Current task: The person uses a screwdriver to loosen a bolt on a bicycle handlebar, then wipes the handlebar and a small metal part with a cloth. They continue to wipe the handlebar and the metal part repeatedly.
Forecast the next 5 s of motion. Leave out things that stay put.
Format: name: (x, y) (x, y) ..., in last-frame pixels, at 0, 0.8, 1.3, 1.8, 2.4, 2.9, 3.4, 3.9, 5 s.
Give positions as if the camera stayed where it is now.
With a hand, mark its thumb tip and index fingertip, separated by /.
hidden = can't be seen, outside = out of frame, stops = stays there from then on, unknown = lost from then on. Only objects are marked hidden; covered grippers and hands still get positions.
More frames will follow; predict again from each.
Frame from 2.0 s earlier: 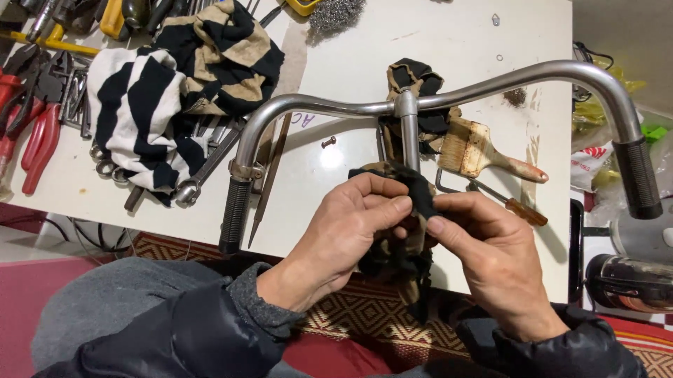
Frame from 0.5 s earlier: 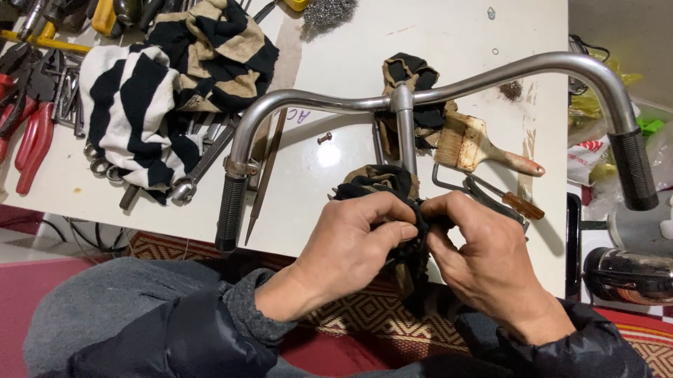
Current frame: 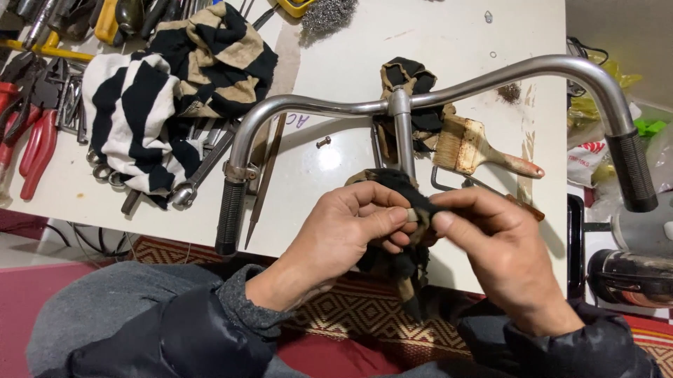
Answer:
black and tan striped rag: (405, 226) (404, 231) (407, 233) (399, 234) (404, 234) (411, 241) (413, 234) (400, 244) (405, 235)
left hand: (405, 213)/(408, 213) (410, 223)/(419, 198) (427, 228)/(433, 207) (407, 213)/(407, 219) (408, 205)/(406, 219) (407, 209)/(398, 211) (398, 195)/(391, 210) (421, 224)/(407, 235) (402, 215)/(410, 216)
right hand: (443, 218)/(437, 201) (425, 230)/(432, 227) (430, 234)/(433, 224) (414, 230)/(417, 225) (419, 236)/(417, 226) (429, 238)/(421, 226) (452, 217)/(447, 213) (420, 229)/(415, 232) (425, 222)/(429, 214)

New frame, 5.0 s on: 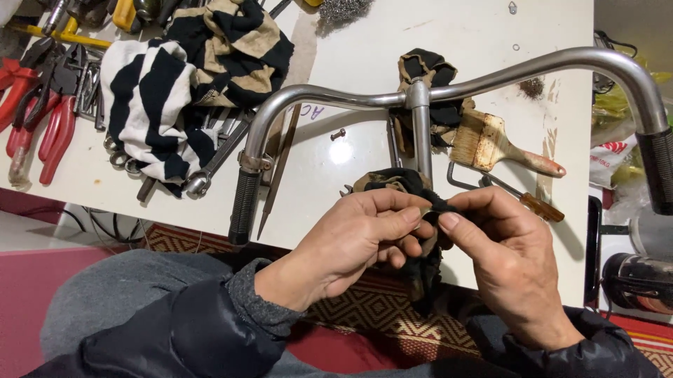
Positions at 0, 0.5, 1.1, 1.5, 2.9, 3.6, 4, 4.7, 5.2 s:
chrome bicycle handlebar with black grips: (417, 97) (417, 97) (417, 97) (417, 97) (417, 97) (412, 95) (413, 90) (378, 16) (359, 68)
black and tan striped rag: (421, 231) (419, 214) (423, 219) (430, 230) (429, 169) stops
left hand: (420, 211)/(429, 212) (432, 230)/(439, 229) (423, 212)/(434, 227) (422, 212)/(433, 224) (417, 205)/(419, 197) (226, 114)/(219, 97) (242, 121)/(241, 109) outside outside
right hand: (444, 219)/(448, 211) (440, 220)/(440, 214) (442, 218)/(430, 203) (468, 203)/(463, 190) (548, 169)/(550, 154) (604, 150)/(631, 142) (604, 138)/(592, 154) (583, 111)/(602, 124) (521, 156)/(539, 170)

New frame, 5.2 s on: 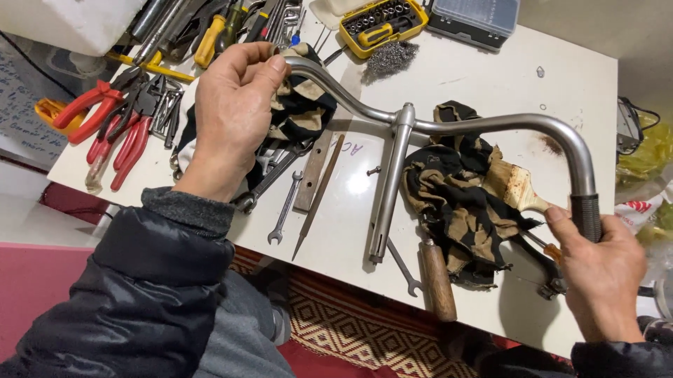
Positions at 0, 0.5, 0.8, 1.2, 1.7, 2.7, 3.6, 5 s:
small metal clamp: hidden hidden hidden (425, 225) (419, 229) (407, 236) (407, 236) hidden
small rusty bolt: (373, 171) (373, 171) (373, 171) (373, 171) (373, 171) (412, 164) (435, 196) hidden
left hand: (282, 61)/(278, 47) (287, 83)/(288, 71) (350, 118)/(355, 105) (413, 224)/(403, 228) (407, 236)/(409, 232) (403, 162)/(402, 163) (429, 191)/(425, 191) (460, 211)/(462, 212)
right hand: (551, 212)/(568, 227) (549, 222)/(557, 241) (555, 219)/(597, 217) (480, 227)/(491, 214) (467, 206)/(472, 198) (504, 198)/(498, 184) (468, 206)/(470, 199) (495, 217)/(496, 207)

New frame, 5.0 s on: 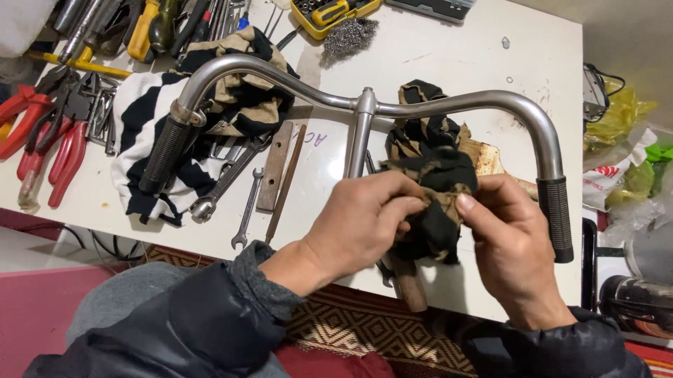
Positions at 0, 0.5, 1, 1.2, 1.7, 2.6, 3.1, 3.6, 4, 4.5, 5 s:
black and tan striped rag: (433, 208) (432, 229) (425, 213) (435, 226) (434, 232) (431, 230) (425, 232) (439, 218) (423, 233) (433, 233) (411, 237)
left hand: (421, 201)/(423, 202) (419, 204)/(418, 207) (418, 204)/(416, 215) (425, 209)/(426, 217) (421, 209)/(424, 216) (417, 215)/(414, 228) (419, 222)/(419, 230) (415, 207)/(417, 214) (422, 216)/(418, 230) (422, 217)/(419, 220) (416, 199)/(410, 207)
right hand: (458, 204)/(459, 193) (441, 215)/(447, 208) (441, 218)/(443, 199) (445, 212)/(447, 202) (447, 212)/(444, 204) (440, 212)/(448, 205) (436, 235)/(441, 226) (462, 221)/(465, 209) (432, 231)/(435, 214) (448, 221)/(448, 204) (432, 219)/(439, 192)

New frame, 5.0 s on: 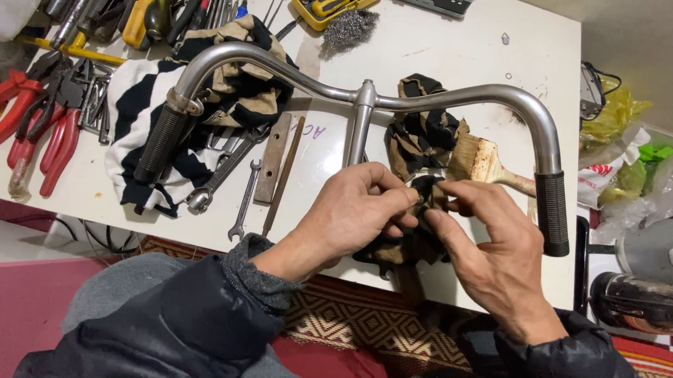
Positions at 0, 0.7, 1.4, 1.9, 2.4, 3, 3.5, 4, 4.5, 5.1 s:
black and tan striped rag: (410, 231) (401, 202) stops
small rusty bolt: hidden (435, 211) (433, 220) hidden hidden (459, 240) (455, 255) (459, 254) (459, 252) hidden
left hand: (416, 192)/(409, 200) (428, 206)/(426, 203) (436, 205)/(426, 233) (459, 267)/(461, 249) (443, 227)/(427, 249) (453, 239)/(460, 238) (459, 233)/(427, 263) (466, 240)/(454, 256) (467, 232)/(438, 261) (466, 232)/(450, 249)
right hand: (432, 212)/(439, 186) (436, 219)/(432, 208) (437, 228)/(439, 225) (470, 262)/(469, 257) (447, 242)/(446, 247) (463, 248)/(472, 245) (458, 260)/(469, 257) (459, 259)/(470, 255) (457, 260)/(468, 250) (475, 252)/(474, 249)

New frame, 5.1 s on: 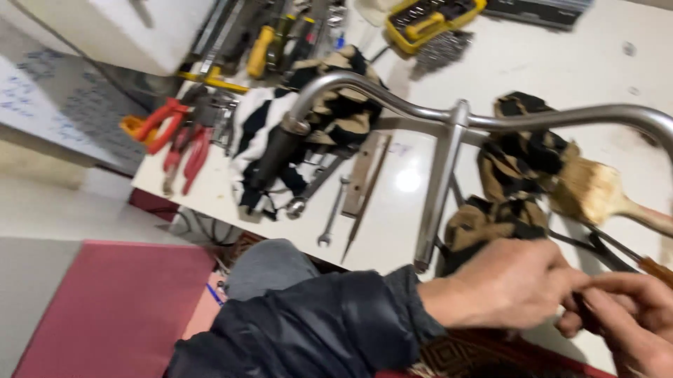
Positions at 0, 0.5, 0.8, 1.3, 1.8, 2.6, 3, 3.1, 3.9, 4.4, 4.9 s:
black and tan striped rag: (492, 226) (492, 226) (504, 240) (632, 172) (538, 176) (516, 174) (518, 166) stops
small metal clamp: hidden hidden hidden (457, 248) (457, 248) (457, 248) (501, 233) (509, 238) (655, 235) outside outside
wooden-handled tool: (514, 317) (514, 317) (514, 317) (514, 317) (514, 317) (506, 244) (521, 259) (525, 262) (556, 291) stops
left hand: (584, 268)/(558, 285) (562, 259)/(533, 274) (507, 278)/(502, 271) (603, 169)/(583, 174) (542, 176)/(522, 181) (526, 166)/(523, 173) (546, 188)/(542, 178) (551, 182)/(544, 178) (630, 242)/(611, 233) (641, 238)/(636, 226) (626, 245)/(628, 250)
right hand: (587, 293)/(585, 289) (563, 282)/(578, 264) (567, 297)/(575, 279) (561, 291)/(579, 291) (521, 277)/(540, 262) (471, 249)/(477, 234) (497, 253)/(499, 260) (518, 255)/(521, 263) (633, 246)/(641, 243) outside outside

